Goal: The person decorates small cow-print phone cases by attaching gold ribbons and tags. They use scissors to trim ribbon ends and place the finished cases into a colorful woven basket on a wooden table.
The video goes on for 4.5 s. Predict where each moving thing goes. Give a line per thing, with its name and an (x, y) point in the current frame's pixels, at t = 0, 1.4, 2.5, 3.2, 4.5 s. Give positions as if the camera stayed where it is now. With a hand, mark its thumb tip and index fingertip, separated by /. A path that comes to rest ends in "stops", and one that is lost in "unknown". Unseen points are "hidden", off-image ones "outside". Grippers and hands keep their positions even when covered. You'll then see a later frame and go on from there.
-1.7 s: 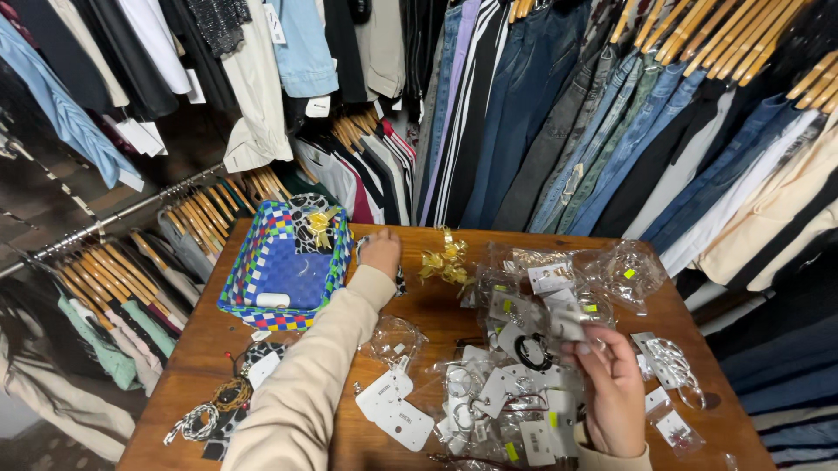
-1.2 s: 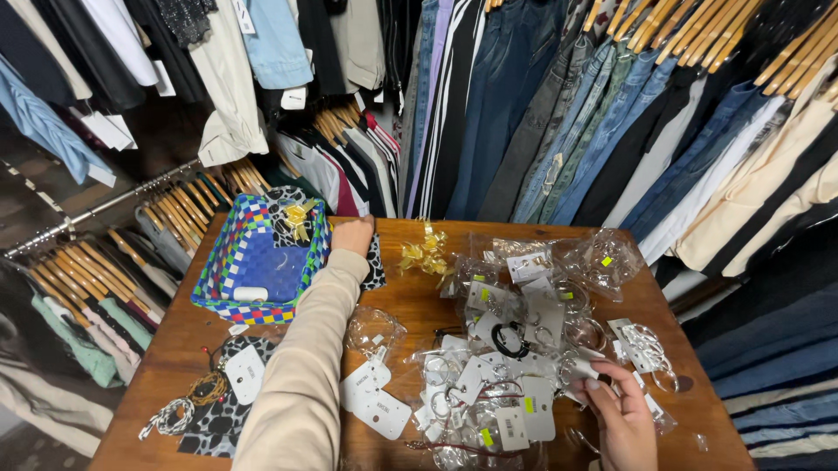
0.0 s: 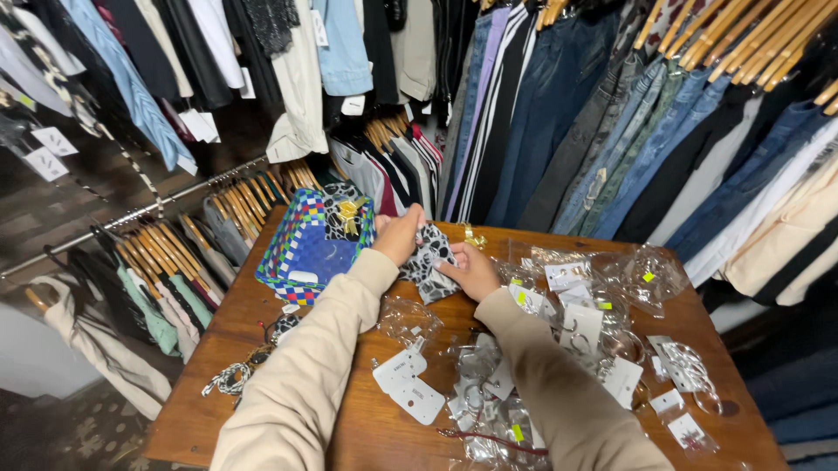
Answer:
cow-print gift pouch: (429, 262) (480, 237) (468, 304) (456, 320) hidden
left hand: (413, 235)/(417, 226) (391, 247)/(390, 234) (464, 283)/(463, 277) (452, 307)/(451, 308) (480, 301)/(471, 300)
right hand: (434, 267)/(447, 247) (500, 241)/(498, 234) (483, 287)/(483, 286) (480, 330)/(470, 325) (489, 327)/(477, 315)

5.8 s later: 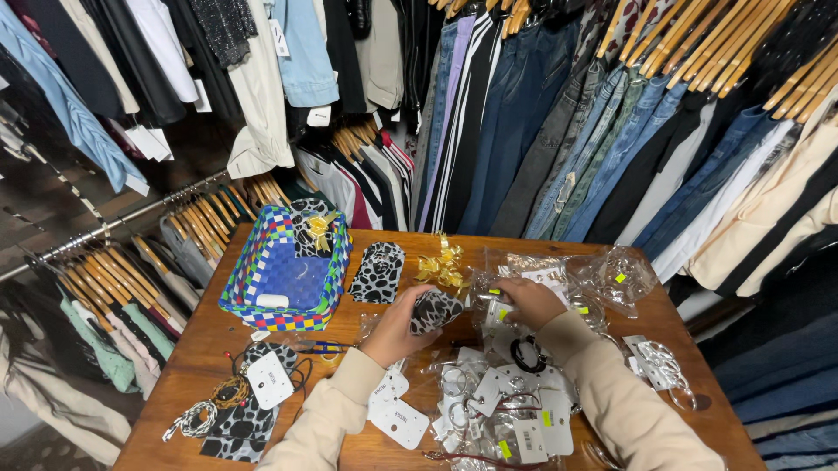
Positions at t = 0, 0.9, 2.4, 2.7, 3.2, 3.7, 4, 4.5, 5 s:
cow-print gift pouch: (433, 311) (416, 295) (422, 301) (420, 303) (437, 312) (439, 306) (449, 312) (454, 314) (457, 318)
clear jewelry packet with white card: (560, 334) (560, 334) (600, 299) (606, 307) (612, 311) stops
small white jewelry card with yellow sticker: (501, 311) (574, 273) (526, 279) (526, 279) (522, 278) (524, 253) (484, 263) (474, 284) (484, 290)
left hand: (440, 336)/(434, 289) (429, 313)/(411, 273) (430, 320)/(414, 280) (430, 322)/(413, 282) (450, 329)/(432, 289) (454, 330)/(433, 288) (470, 338)/(460, 295) (468, 343)/(471, 303) (461, 323)/(448, 294)
right hand: (509, 322)/(495, 292) (578, 277)/(589, 264) (608, 305)/(614, 296) (621, 299)/(618, 294) (529, 281)/(532, 268) (525, 266)/(532, 250) (498, 258)/(493, 223) (472, 273)/(465, 265) (485, 283)/(483, 270)

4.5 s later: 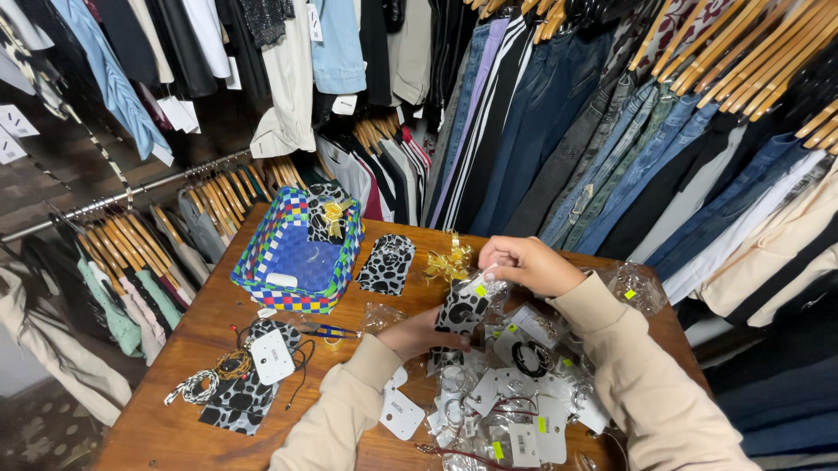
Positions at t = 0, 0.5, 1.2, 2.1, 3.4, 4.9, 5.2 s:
cow-print gift pouch: (460, 314) (462, 319) (457, 328) (463, 331) (463, 303) (462, 285) (463, 284)
small white jewelry card with yellow sticker: (486, 284) (494, 292) (493, 296) (499, 299) (474, 278) hidden hidden
left hand: (470, 344)/(477, 305) (465, 324)/(455, 295) (467, 306)/(463, 286) (461, 297)/(474, 295) (466, 307)/(466, 298) (443, 263)/(451, 255) (443, 265)/(451, 264)
right hand: (482, 275)/(475, 267) (493, 287)/(493, 274) (492, 289)/(492, 269) (491, 291)/(489, 279) (483, 266)/(483, 256) stops

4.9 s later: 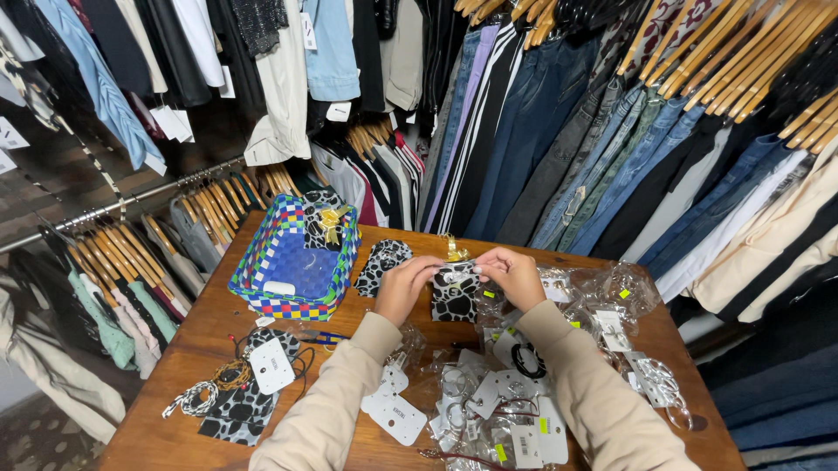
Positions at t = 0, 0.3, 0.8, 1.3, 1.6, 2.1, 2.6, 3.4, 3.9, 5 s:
cow-print gift pouch: (454, 292) (456, 290) (451, 290) (465, 307) (462, 308) (462, 309) (474, 312) (467, 313) (474, 301) (452, 283)
left hand: (435, 271)/(443, 262) (435, 273)/(443, 271) (441, 270)/(439, 265) (445, 267)/(452, 267) (440, 267)/(450, 268) (439, 267)/(449, 268) (456, 279)/(457, 272) (454, 272)/(452, 261) (450, 276)/(454, 268) (457, 277)/(439, 248)
right hand: (477, 270)/(477, 261) (478, 269)/(478, 260) (474, 267)/(475, 263) (470, 266)/(469, 267) (471, 269)/(467, 270) (470, 268)/(461, 266) (470, 269)/(467, 267) (468, 268)/(467, 269) (476, 267)/(477, 267) (464, 270)/(465, 256)

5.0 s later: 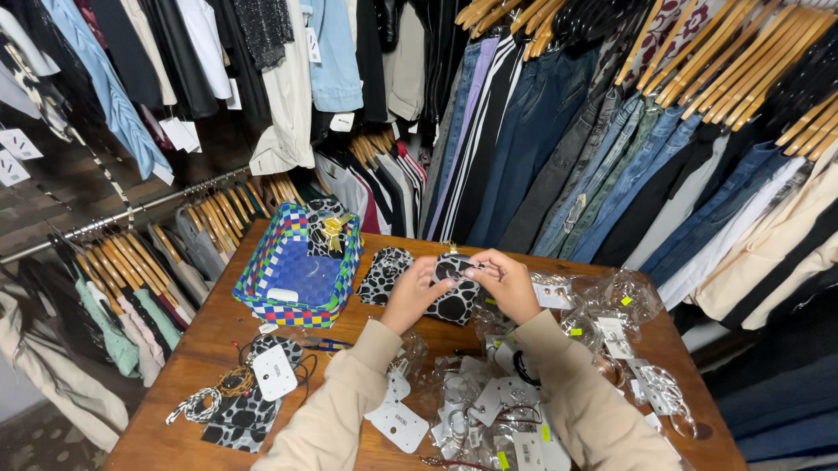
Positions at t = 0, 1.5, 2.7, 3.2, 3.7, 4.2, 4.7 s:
cow-print gift pouch: (453, 289) (421, 302) (411, 310) stops
blue thread snips: (326, 345) hidden (341, 346) (392, 334) (435, 305) (448, 286) (449, 284)
small yellowish tape roll: hidden hidden hidden (344, 347) (410, 315) (424, 303) (422, 304)
left hand: (459, 283)/(441, 255) (372, 303)/(364, 289) (339, 367)/(336, 352) (346, 359)/(340, 355) (405, 320)/(406, 313) (423, 319)/(419, 304) (423, 320)/(416, 295)
right hand: (465, 277)/(467, 263) (455, 309)/(459, 294) (357, 355)/(343, 340) (404, 349)/(402, 334) (419, 304)/(417, 300) (426, 302)/(454, 303) (426, 300)/(455, 303)

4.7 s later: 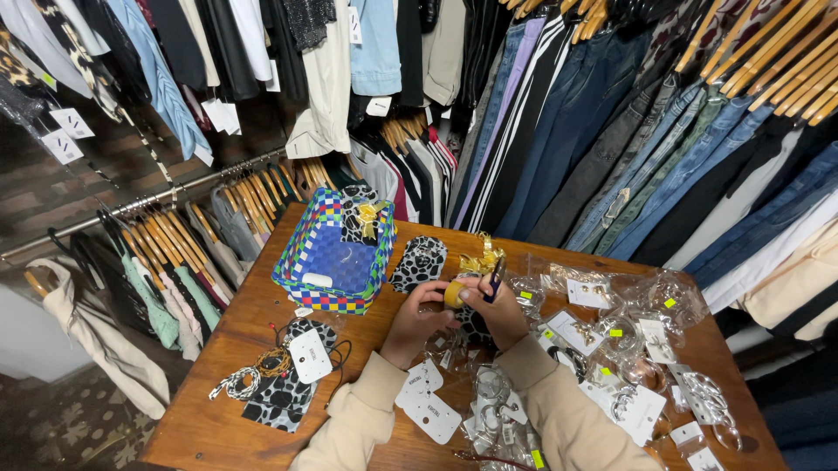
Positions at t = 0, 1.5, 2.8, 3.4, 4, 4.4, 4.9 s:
blue thread snips: (495, 279) (480, 308) (476, 308) (494, 296) (400, 333) (391, 341) (378, 350)
small yellowish tape roll: (456, 294) (451, 292) hidden (406, 306) (371, 330) stops
left hand: (457, 311)/(449, 285) (462, 307)/(476, 282) (464, 310)/(478, 280) (407, 340)/(429, 315) (361, 357)/(373, 342) (387, 330)/(381, 307) (460, 303)/(444, 288)
right hand: (461, 291)/(490, 296) (480, 298)/(487, 321) (475, 299)/(475, 314) (497, 300)/(493, 307) (411, 335)/(406, 325) (376, 352)/(369, 337) (481, 290)/(469, 285)

